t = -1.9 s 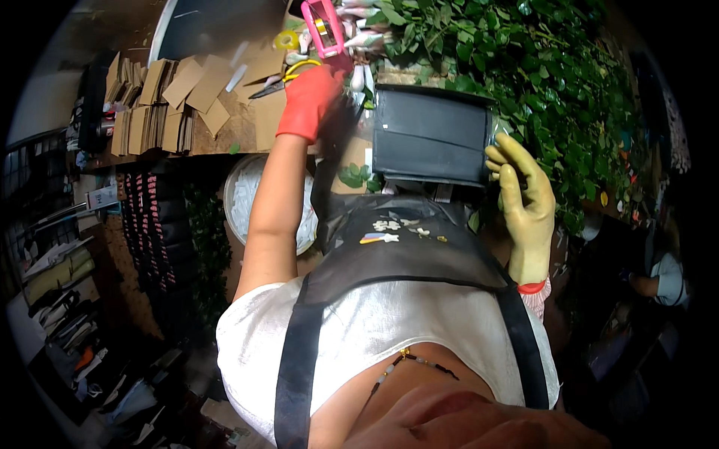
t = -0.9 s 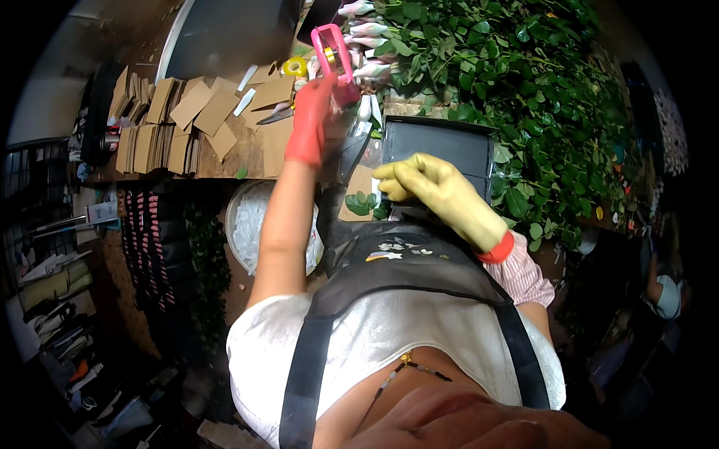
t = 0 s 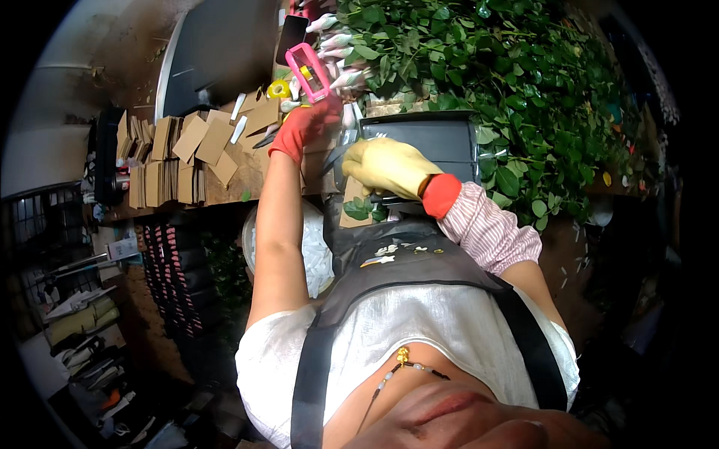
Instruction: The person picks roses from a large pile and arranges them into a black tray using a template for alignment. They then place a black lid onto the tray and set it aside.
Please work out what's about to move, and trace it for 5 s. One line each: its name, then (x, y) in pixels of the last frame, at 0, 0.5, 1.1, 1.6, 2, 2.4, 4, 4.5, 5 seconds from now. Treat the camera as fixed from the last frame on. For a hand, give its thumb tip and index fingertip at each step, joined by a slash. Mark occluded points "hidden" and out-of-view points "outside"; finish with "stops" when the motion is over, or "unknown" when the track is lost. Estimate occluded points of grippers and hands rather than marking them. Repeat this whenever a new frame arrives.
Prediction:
rose bouquet in black wrapper: (427, 148) (427, 148) (427, 148) (427, 148) (454, 128) (558, 237) (506, 298) (560, 307) hidden
left hand: (326, 104)/(333, 113) (466, 108)/(471, 101) (434, 85)/(448, 59) (303, 146)/(298, 129) (352, 153)/(380, 149) (497, 239)/(518, 193) (425, 2)/outside (360, 21)/outside (217, 124)/(203, 123)
right hand: (350, 167)/(354, 172) (512, 198)/(482, 218) (470, 197)/(464, 200) (367, 214)/(352, 185) (436, 245)/(440, 228) (585, 282)/(560, 243) (503, 310)/(494, 311) (502, 223)/(490, 226) (420, 193)/(410, 163)

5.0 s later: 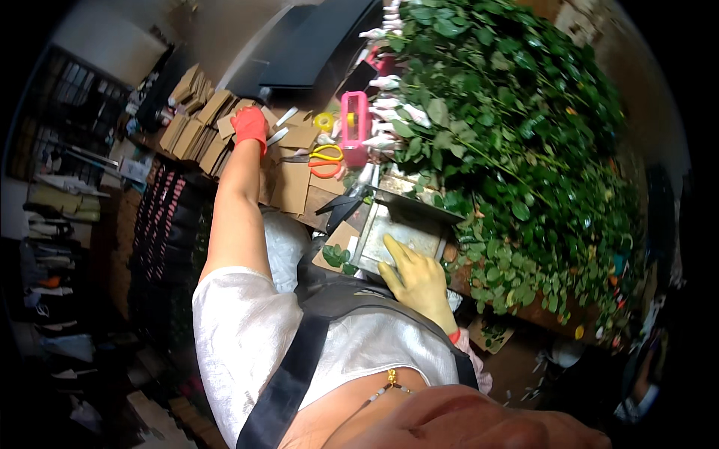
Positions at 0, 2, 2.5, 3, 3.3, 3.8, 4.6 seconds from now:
black corrugated wrapping sheet: hidden (461, 156) (452, 140) (561, 248) (562, 117) (401, 280) (381, 263)
left hand: (265, 119)/(255, 110) (235, 205)/(130, 82) (260, 206)/(131, 57) (374, 133)/(397, 82) (363, 118)/(371, 145) (345, 225)/(342, 265) (387, 261)/(405, 225)
right hand: (387, 266)/(392, 237) (512, 247)/(534, 226) (522, 241)/(540, 216) unknown

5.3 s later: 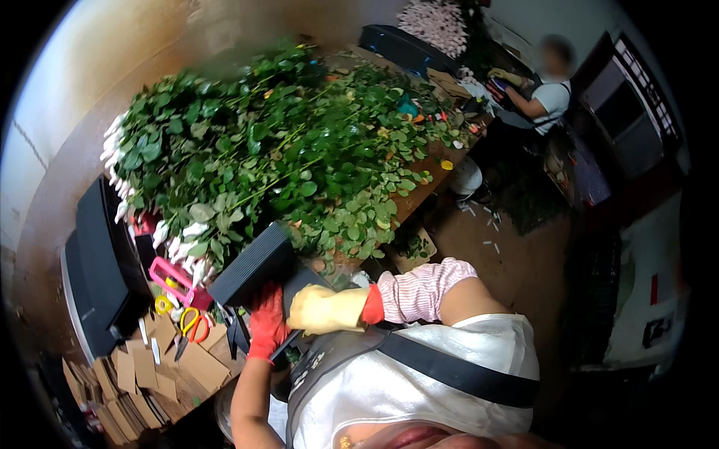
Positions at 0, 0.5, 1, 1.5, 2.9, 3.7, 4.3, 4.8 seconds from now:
black corrugated wrapping sheet: (283, 294) (289, 270) (296, 272) (298, 281) (290, 297) (295, 288) stops
brown cardboard divider: hidden (197, 373) (198, 373) (274, 308) (284, 309) (272, 302) stops
leafy rose with white bud sleeve: hidden hidden hidden hidden (301, 284) (321, 296) stops
leafy rose with white bud sleeve: hidden hidden hidden hidden hidden (255, 213) (271, 187) (269, 196)
left hand: (299, 317)/(277, 284) (301, 302)/(285, 282) (298, 289)/(291, 274) (288, 298)/(290, 286) (300, 335)/(275, 304) (297, 331)/(288, 325) (296, 329)/(286, 324) (297, 333)/(281, 306)
right hand: (312, 336)/(303, 321) (233, 365)/(210, 362) (207, 352)/(196, 354) (285, 297)/(293, 299) (356, 233)/(329, 242) (275, 185)/(270, 183) (330, 158)/(308, 151) (360, 235)/(345, 229)

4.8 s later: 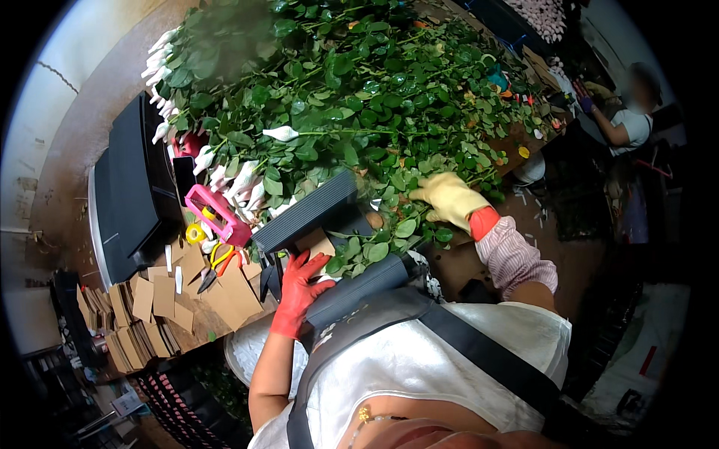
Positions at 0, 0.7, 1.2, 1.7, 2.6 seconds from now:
leafy rose with white bud sleeve: (337, 134) (359, 235) (372, 236) hidden hidden
leafy rose with white bud sleeve: (384, 233) (366, 253) hidden hidden hidden
leafy rose with white bud sleeve: hidden hidden (251, 90) (271, 110) (370, 211)
left hand: (334, 285)/(325, 254) (327, 272)/(312, 243) (331, 267)/(325, 245) (326, 262)/(322, 248) (329, 262)/(315, 241)
right hand: (427, 199)/(412, 189) (406, 196)/(385, 194) (304, 76)/(298, 69) (314, 79)/(305, 74) (401, 166)/(400, 159)

